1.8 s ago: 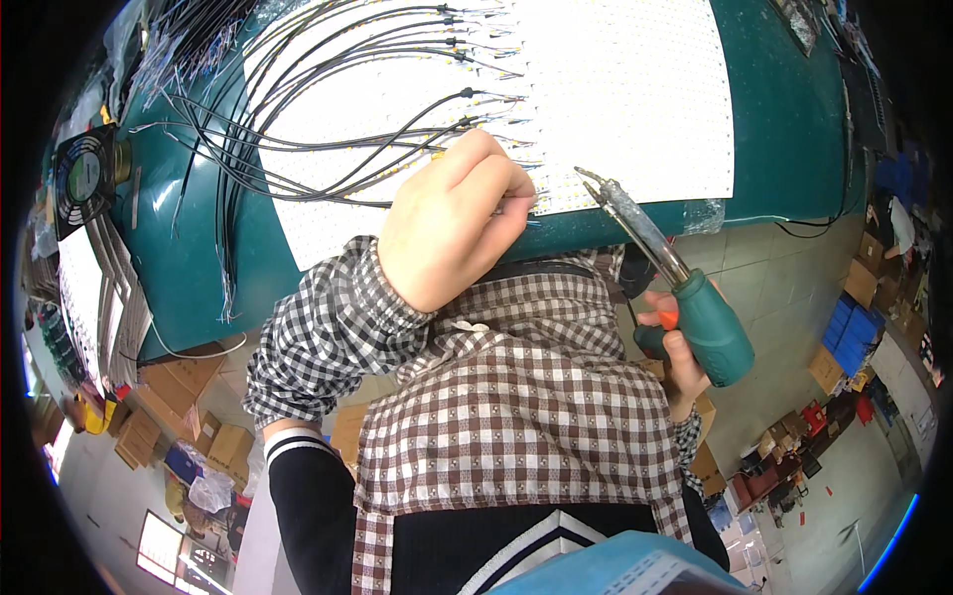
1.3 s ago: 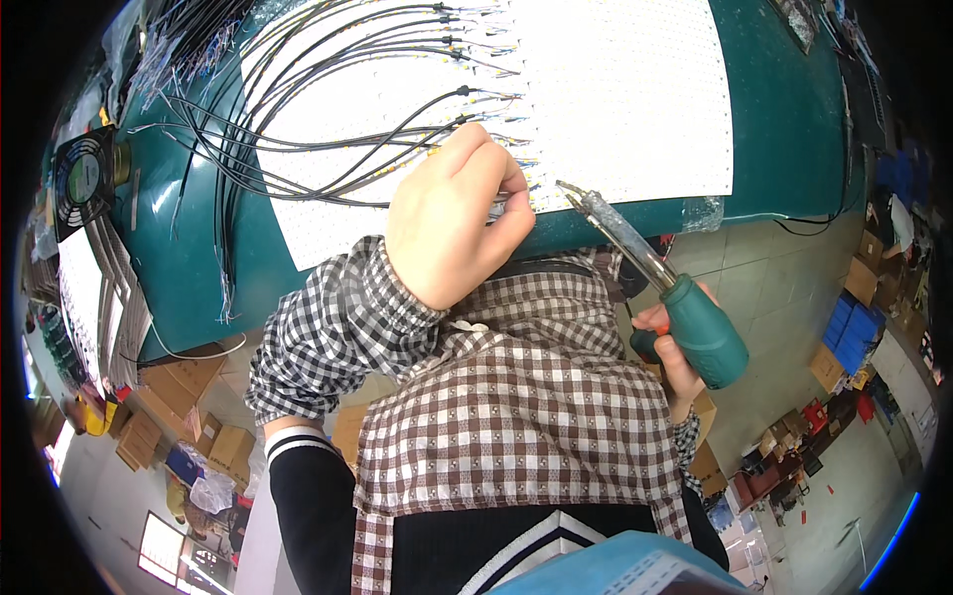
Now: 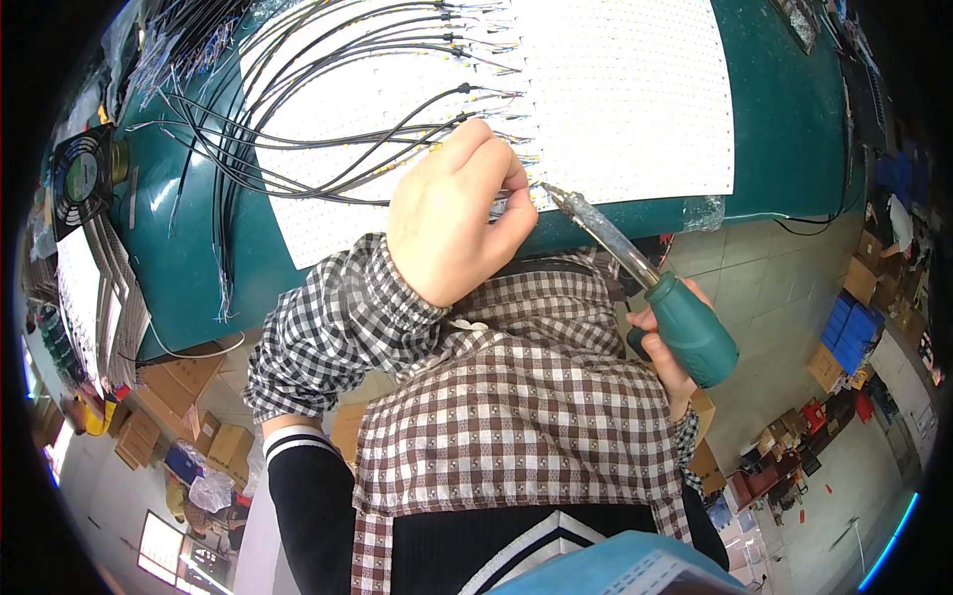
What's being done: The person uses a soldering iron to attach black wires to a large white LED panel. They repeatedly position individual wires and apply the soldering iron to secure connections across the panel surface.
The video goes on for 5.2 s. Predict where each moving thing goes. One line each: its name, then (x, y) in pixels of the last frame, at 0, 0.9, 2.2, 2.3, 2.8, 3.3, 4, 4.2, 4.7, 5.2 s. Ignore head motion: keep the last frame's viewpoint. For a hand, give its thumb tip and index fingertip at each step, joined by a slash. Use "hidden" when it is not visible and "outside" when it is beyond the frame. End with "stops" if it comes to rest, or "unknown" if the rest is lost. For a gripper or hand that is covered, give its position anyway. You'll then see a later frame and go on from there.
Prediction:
green soldering gun: (666, 289) (689, 273) (687, 284) (683, 286) (667, 290) (662, 293) (665, 293) (670, 289) stops
single black wire: (335, 198) (334, 185) (336, 186) (337, 185) stops
left hand: (510, 188)/(506, 184) (492, 203)/(501, 193) (499, 199)/(496, 193) stops
right hand: (636, 335)/(657, 281) (663, 320)/(670, 274) (655, 333)/(681, 268) (654, 336)/(682, 269) (630, 340)/(657, 281) (627, 345)/(660, 282) (634, 343)/(659, 284) (631, 342)/(661, 278) (648, 342)/(668, 278) (642, 344)/(657, 288)

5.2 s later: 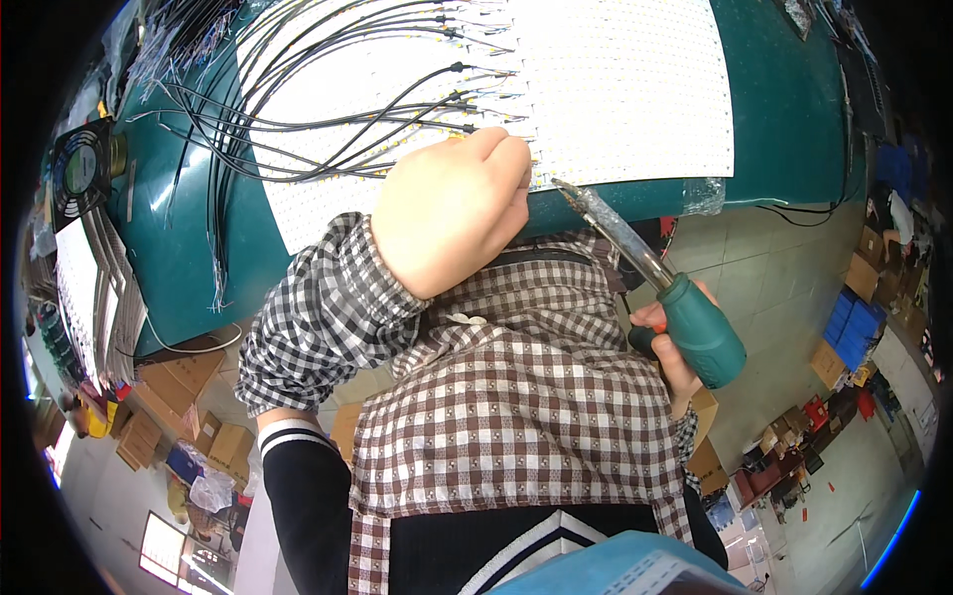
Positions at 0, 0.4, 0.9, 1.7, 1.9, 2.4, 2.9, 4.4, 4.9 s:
green soldering gun: (677, 289) (671, 288) (667, 289) (663, 288) (663, 288) (671, 289) (675, 285) (695, 268) (697, 269)
right hand: (645, 342)/(660, 286) (637, 339)/(659, 283) (634, 341)/(659, 283) (632, 338)/(662, 277) (629, 338)/(661, 276) (636, 343)/(659, 283) (641, 342)/(664, 276) (670, 322)/(680, 261) (668, 320)/(693, 253)

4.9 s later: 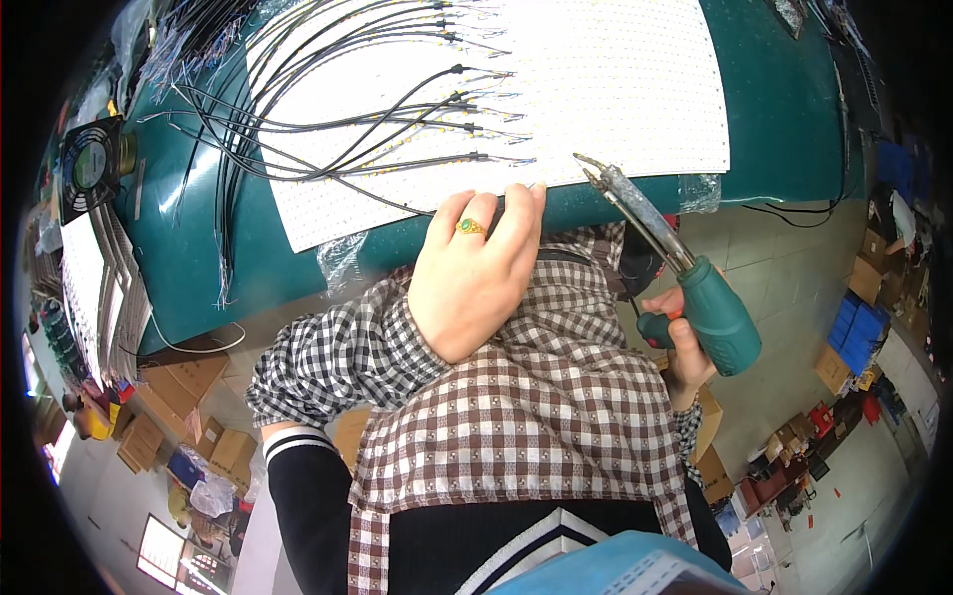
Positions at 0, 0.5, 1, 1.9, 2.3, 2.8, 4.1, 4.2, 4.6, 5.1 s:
green soldering gun: (697, 274) (705, 262) (788, 162) (770, 113) (768, 123) (766, 137) (779, 124) (778, 129) (776, 131) (772, 125)
white LED panel with black wires: (509, 79) (509, 79) (509, 79) (509, 79) (509, 79) (509, 79) (509, 79) (509, 79) (442, 72) (453, 76)
left hand: (510, 251)/(532, 189) (456, 216)/(478, 171) (363, 202)/(365, 175) (278, 164)/(260, 71) (265, 149)/(256, 96) (275, 4)/outside (263, 220)/(251, 158) (260, 212)/(247, 174) (296, 195)/(258, 182) (283, 194)/(258, 188)
right hand: (668, 325)/(693, 258) (683, 309)/(688, 260) (794, 200)/(766, 140) (785, 139)/(751, 101) (779, 146)/(748, 110) (778, 158)/(745, 119) (790, 155)/(754, 113) (788, 156)/(753, 114) (787, 158)/(751, 113) (781, 158)/(744, 111)

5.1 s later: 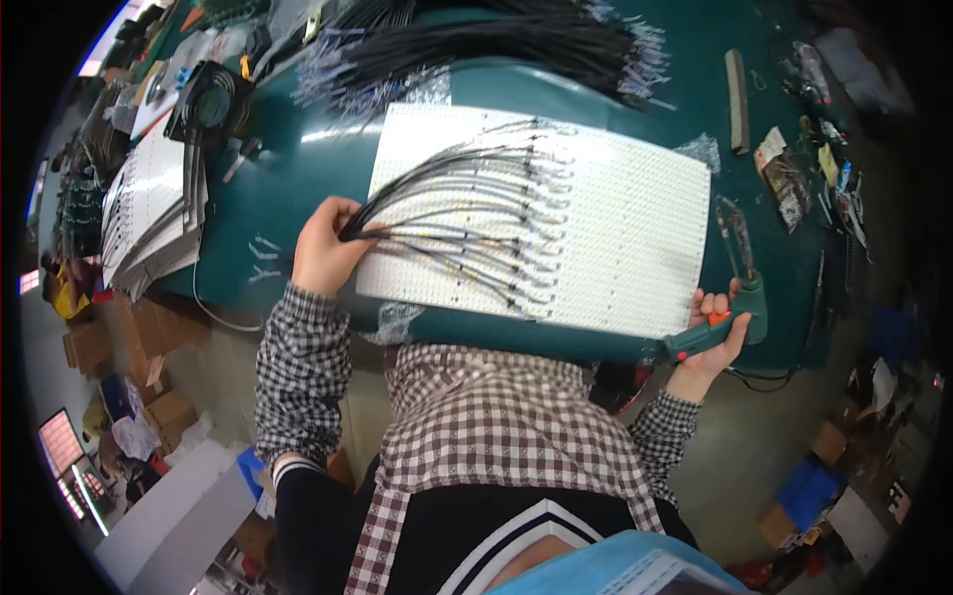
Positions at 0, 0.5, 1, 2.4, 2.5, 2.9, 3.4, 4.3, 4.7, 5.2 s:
green soldering gun: (748, 293) (748, 297) (772, 333) (731, 275) (727, 277) (747, 287) (737, 214) (712, 221) (736, 244) (735, 257)
white LED panel with black wires: (536, 219) (523, 212) (320, 87) (113, 238) stops
bunch of black wires: hidden hidden hidden (419, 229) (429, 232) (469, 218) stops
single black wire: hidden hidden hidden hidden hidden (471, 171) (462, 149) (458, 136) (422, 144) (419, 140)
left hand: (377, 235)/(358, 219) (325, 241)/(330, 189) unknown
right hand: (747, 319)/(730, 280) (749, 317)/(733, 277) (772, 352)/(770, 313) (730, 293)/(720, 261) (725, 294)/(714, 268) (738, 304)/(735, 285) (743, 238)/(715, 222) (717, 245)/(689, 223) (741, 269)/(717, 233) (736, 288)/(720, 250)

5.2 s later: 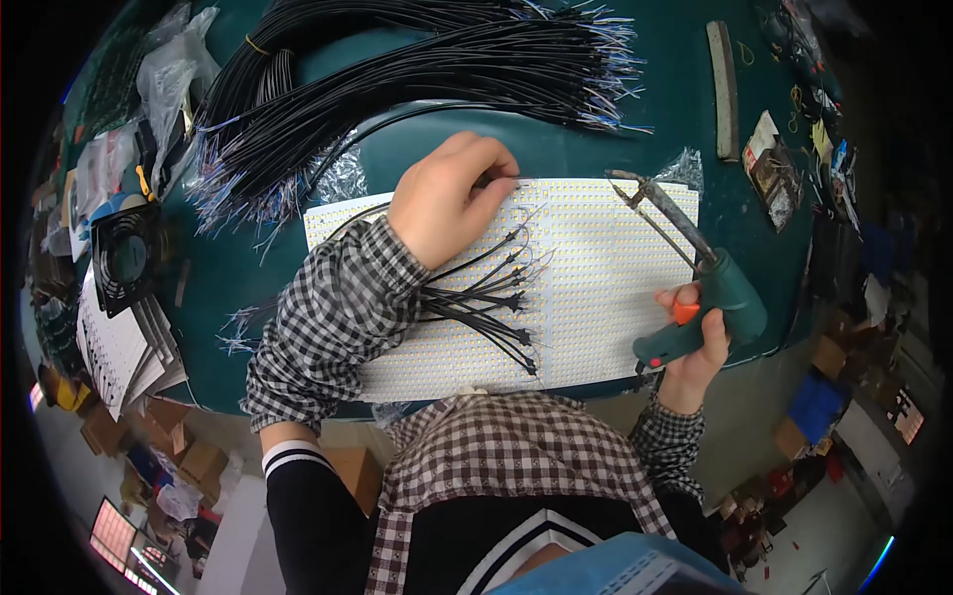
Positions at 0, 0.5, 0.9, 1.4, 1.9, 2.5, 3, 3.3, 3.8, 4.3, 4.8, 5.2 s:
green soldering gun: (718, 278) (718, 282) (717, 266) (716, 262) (727, 259) (717, 265) (701, 273) (694, 279) (669, 282) (661, 282) (658, 282) (673, 285)
right hand: (716, 316)/(703, 267) (707, 311)/(706, 277) (717, 292)/(698, 258) (714, 286)/(696, 248) (720, 284)/(707, 254) (706, 301)/(701, 261) (689, 312)/(684, 275) (676, 318)/(676, 279) (639, 329)/(651, 291) (629, 329)/(638, 303) (626, 328)/(634, 309) (640, 330)/(670, 278)

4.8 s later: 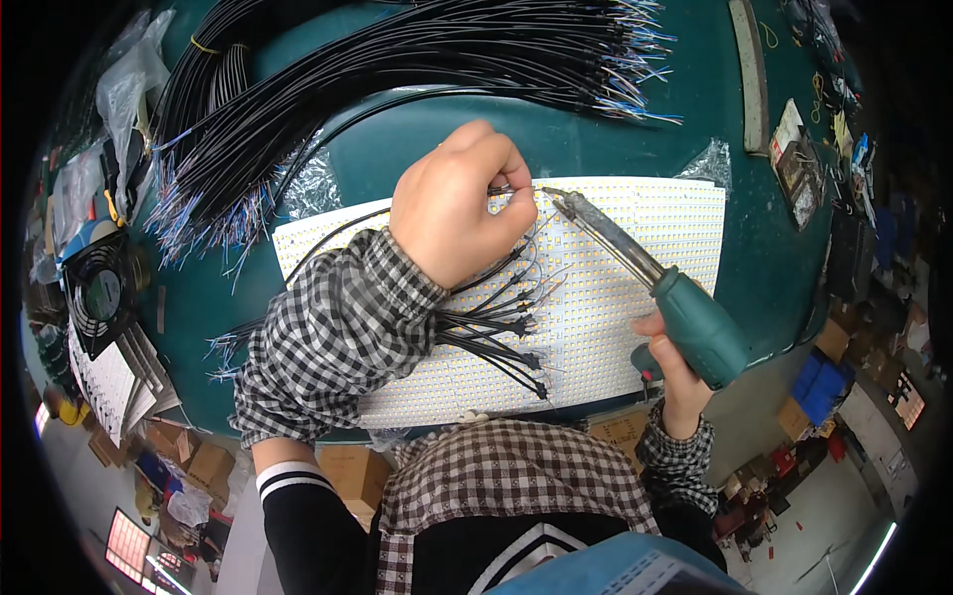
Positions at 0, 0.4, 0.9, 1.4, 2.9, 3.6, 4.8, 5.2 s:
green soldering gun: (675, 289) (689, 292) (709, 297) (702, 303) (666, 307) (677, 309) (705, 314) (694, 317)
left hand: (516, 192)/(511, 182) (517, 191)/(512, 182) (515, 222)/(507, 212) (527, 211)/(520, 202) (519, 211)/(514, 202) (519, 210)/(513, 205) (522, 228)/(517, 221) (529, 232)/(522, 224)
right hand: (639, 340)/(648, 318) (654, 342)/(686, 283) (682, 346)/(680, 316) (680, 349)/(682, 304) (628, 358)/(658, 301) (638, 358)/(645, 332) (683, 358)/(681, 322) (672, 361)/(671, 321)

